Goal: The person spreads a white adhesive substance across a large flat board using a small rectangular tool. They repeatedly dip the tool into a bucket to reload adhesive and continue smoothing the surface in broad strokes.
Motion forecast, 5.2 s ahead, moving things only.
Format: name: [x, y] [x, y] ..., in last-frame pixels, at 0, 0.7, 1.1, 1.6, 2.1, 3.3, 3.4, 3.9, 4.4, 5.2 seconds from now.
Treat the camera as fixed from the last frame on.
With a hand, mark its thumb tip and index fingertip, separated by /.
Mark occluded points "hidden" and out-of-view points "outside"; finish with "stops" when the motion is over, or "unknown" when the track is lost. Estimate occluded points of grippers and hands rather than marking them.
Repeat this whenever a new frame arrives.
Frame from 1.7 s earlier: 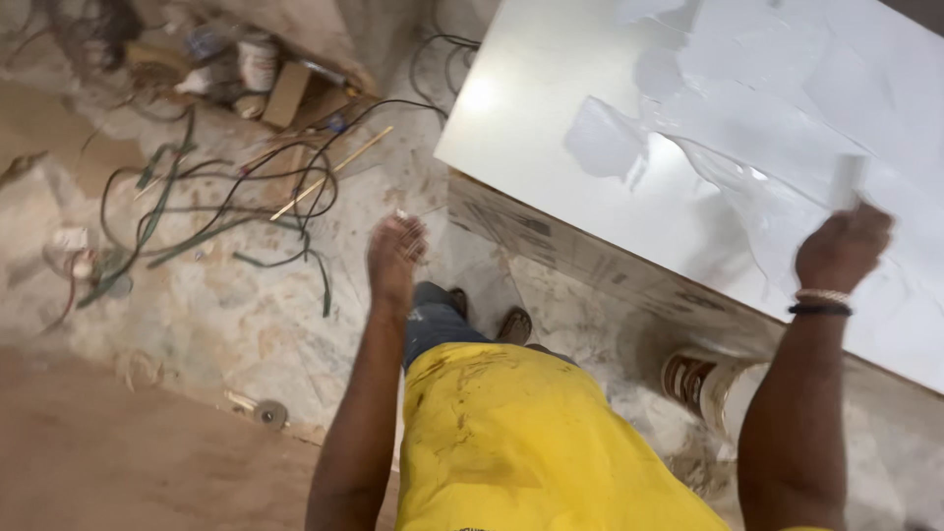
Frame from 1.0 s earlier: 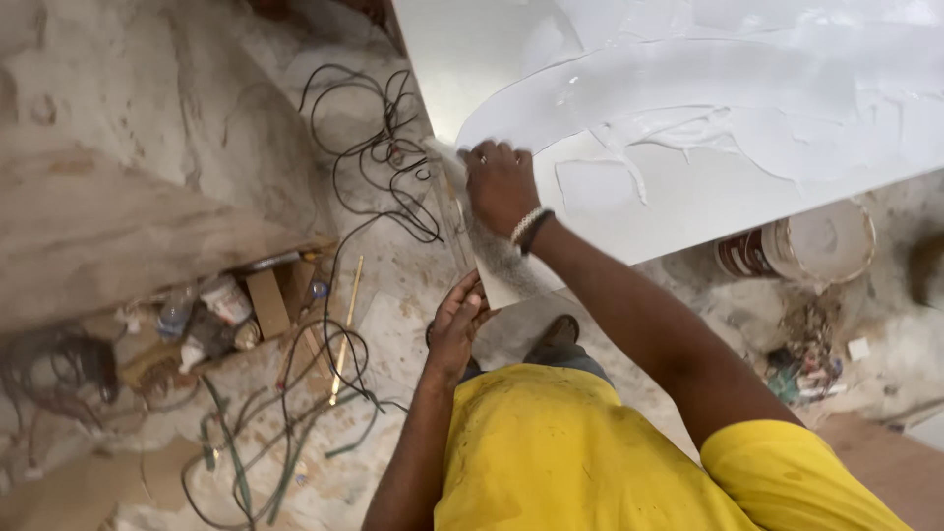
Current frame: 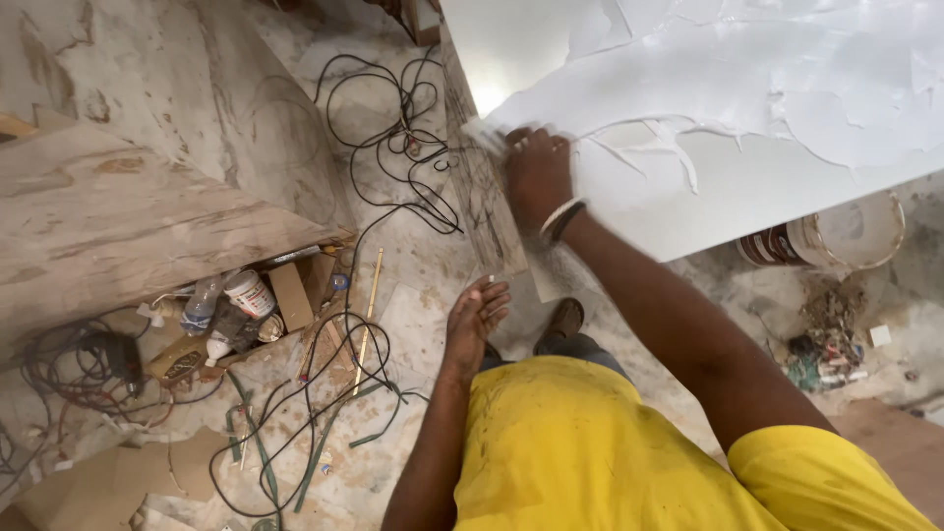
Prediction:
small white rectangular spreader: [488, 137] [611, 104] [569, 218] [864, 99] [562, 148] [585, 177] [539, 253] [685, 131] [705, 173] [801, 52]
left hand: [473, 292]/[488, 277] [454, 295]/[467, 288] [442, 311]/[453, 298] [485, 360]/[489, 345] [467, 387]/[474, 369] [476, 298]/[519, 274] [469, 299]/[518, 273] [465, 300]/[518, 274] [460, 314]/[506, 288] [542, 336]/[551, 298]
right hand: [522, 164]/[519, 146] [620, 129]/[617, 107] [592, 248]/[571, 223] [857, 125]/[859, 112] [592, 165]/[590, 148] [607, 195]/[598, 177] [572, 267]/[557, 247] [691, 160]/[692, 136] [722, 211]/[712, 185] [801, 76]/[813, 53]

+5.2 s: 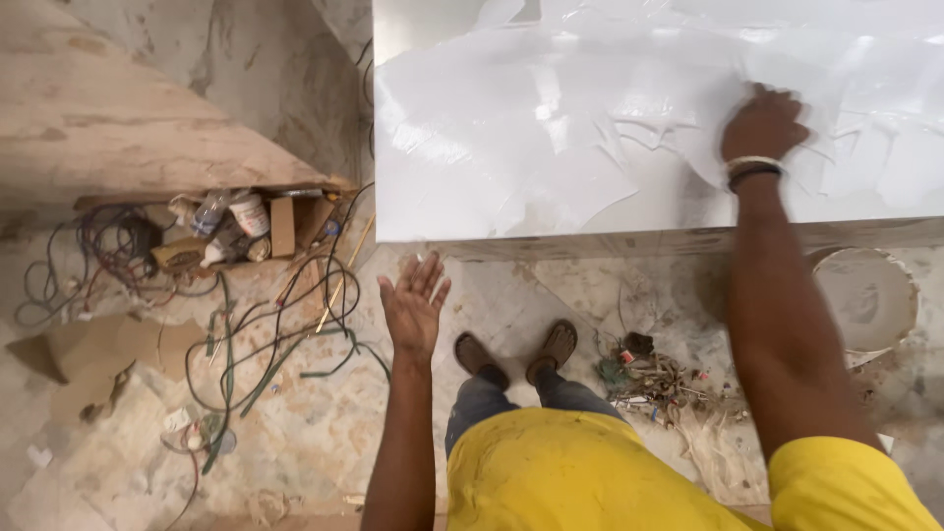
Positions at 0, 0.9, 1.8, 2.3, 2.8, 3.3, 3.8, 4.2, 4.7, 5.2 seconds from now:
small white rectangular spreader: [749, 81] [594, 121] [558, 205] [476, 184] [524, 150] [486, 183] [624, 96] [511, 284] [701, 272] outside
left hand: [377, 277]/[417, 255] [394, 293]/[432, 270] [397, 360]/[425, 328] [325, 272]/[357, 243] [335, 344]/[371, 327] [344, 329]/[381, 314] [365, 326]/[368, 320] [447, 365]/[452, 354] [530, 319]/[531, 313] [725, 298]/[675, 232]
right hand: [744, 106]/[765, 85] [609, 147]/[627, 126] [604, 207]/[576, 206] [496, 211]/[490, 183] [521, 189]/[530, 163] [510, 220]/[504, 191] [637, 122]/[640, 101] [553, 284]/[523, 270] [744, 290]/[725, 262] outside

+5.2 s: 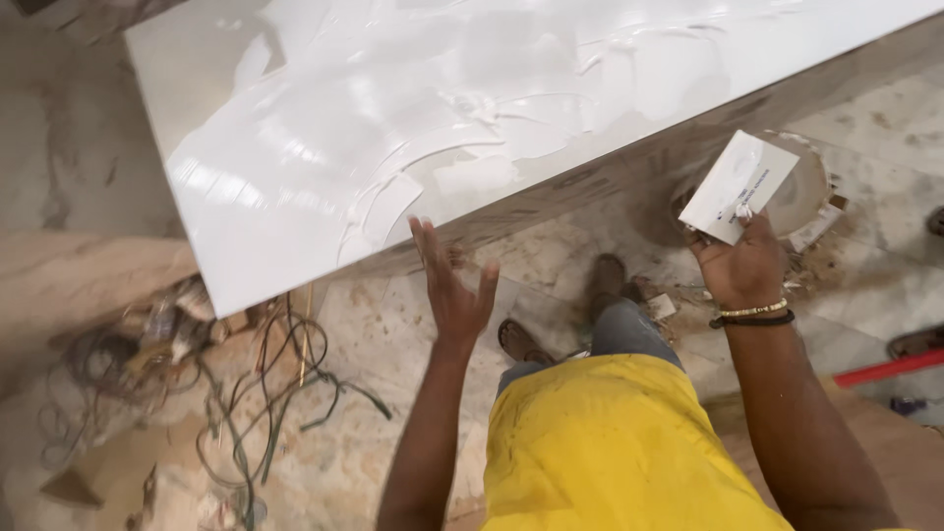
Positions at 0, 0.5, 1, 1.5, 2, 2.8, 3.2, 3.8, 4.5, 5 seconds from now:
small white rectangular spreader: [739, 187] [661, 110] [648, 83] [649, 11] [446, 61] [421, 115] [462, 163] [483, 220] [538, 167] [566, 190]
left hand: [498, 268]/[428, 224] [520, 220]/[459, 182] [546, 249]/[489, 222] [504, 268]/[446, 251] [379, 304]/[375, 296] [378, 300]/[388, 287] [388, 290]/[403, 275] [392, 272]/[411, 256] [428, 256]/[447, 246] [458, 239]/[477, 230]
right hand: [743, 205]/[730, 178] [682, 123]/[660, 110] [666, 91]/[640, 81] [656, 29]/[643, 19] [477, 85]/[460, 57] [454, 137]/[423, 112] [504, 163]/[476, 158] [520, 206]/[488, 204] [576, 163]/[545, 159] [602, 180]/[572, 172]

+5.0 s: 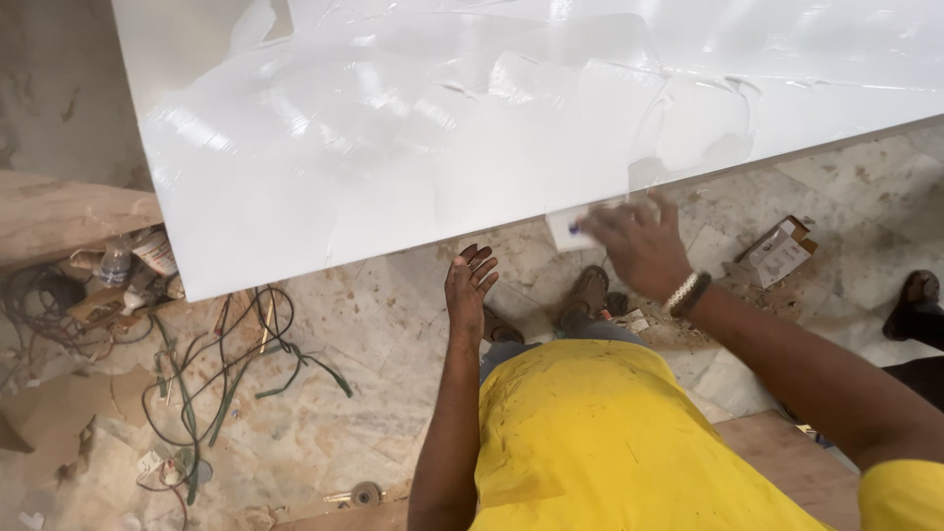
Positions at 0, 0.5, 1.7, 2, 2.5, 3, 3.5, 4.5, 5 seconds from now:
small white rectangular spreader: [574, 227] [633, 147] [711, 207] [895, 28] [607, 209] [537, 186] [796, 35] [191, 168] [471, 110]
left hand: [457, 257]/[475, 246] [489, 244]/[504, 236] [569, 224]/[578, 223] [566, 221]/[570, 219] [504, 251]/[520, 250] [437, 274]/[455, 269] [384, 330]/[396, 297] [195, 250]/[209, 240] [115, 54]/[167, 65]
right hand: [611, 224]/[583, 210] [654, 175]/[647, 142] [753, 207]/[738, 189] [914, 66]/[908, 51] [635, 229]/[631, 193] [575, 212]/[577, 183] [767, 67]/[792, 62] [220, 193]/[208, 156] [455, 140]/[474, 121]

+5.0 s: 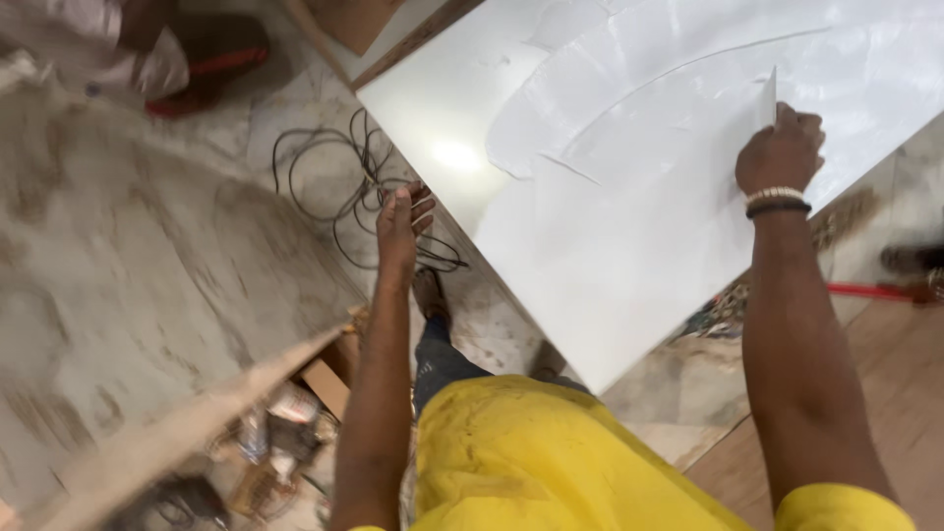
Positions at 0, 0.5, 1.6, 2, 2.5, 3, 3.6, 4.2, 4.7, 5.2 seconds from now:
small white rectangular spreader: [771, 97] [451, 205] [441, 193] [565, 186] [504, 241] [614, 181] [408, 147] [398, 148] [457, 125] [603, 120]
left hand: [402, 192]/[420, 186] [359, 151]/[388, 164] [372, 7]/[395, 36] [383, 2]/[405, 31] [382, 19]/[402, 43] [419, 2]/[432, 27] outside/[461, 34] [436, 19]/[444, 43] [446, 4]/[457, 45] outside/[454, 44]
right hand: [760, 132]/[771, 107] [480, 230]/[480, 194] [447, 230]/[466, 198] [532, 236]/[563, 203] [487, 284]/[514, 242] [581, 220]/[607, 195] [411, 173]/[428, 156] [389, 180]/[417, 165] [440, 152]/[465, 141] [573, 141]/[599, 125]

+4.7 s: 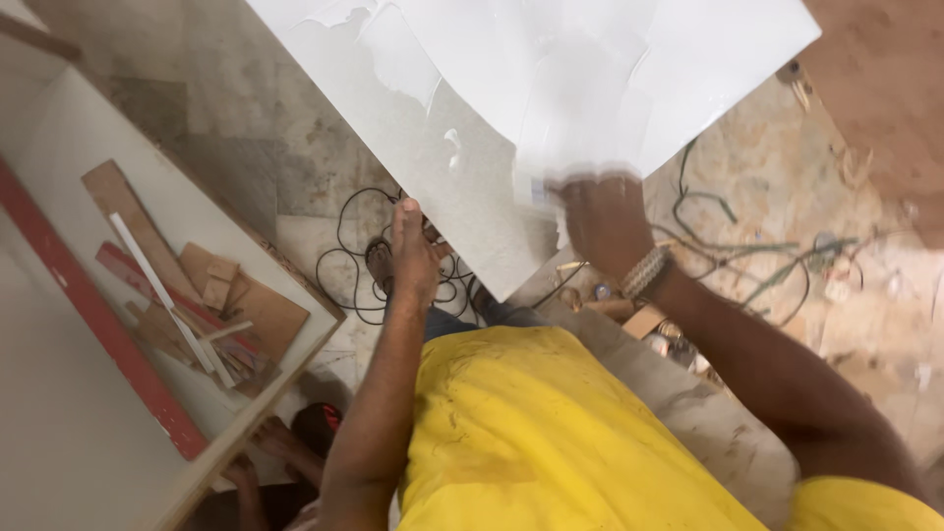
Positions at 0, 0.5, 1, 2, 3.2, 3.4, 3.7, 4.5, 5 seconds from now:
small white rectangular spreader: [537, 189] [548, 14] [506, 296] [541, 19] [473, 271] [441, 118] [374, 192] [435, 64] [579, 75]
left hand: [409, 203]/[425, 193] [396, 195]/[428, 196] [392, 197]/[433, 211] [342, 236]/[380, 237] [334, 191]/[367, 206] [306, 175]/[341, 187] [244, 179]/[279, 189] [151, 146]/[199, 152] [154, 68]/[202, 86]
right hand: [572, 206]/[556, 180] [569, 52]/[554, 19] [535, 324]/[513, 276] [548, 38]/[542, 22] [489, 312]/[478, 261] [454, 183]/[451, 126] [394, 230]/[389, 184] [441, 89]/[437, 66] [552, 113]/[557, 105]

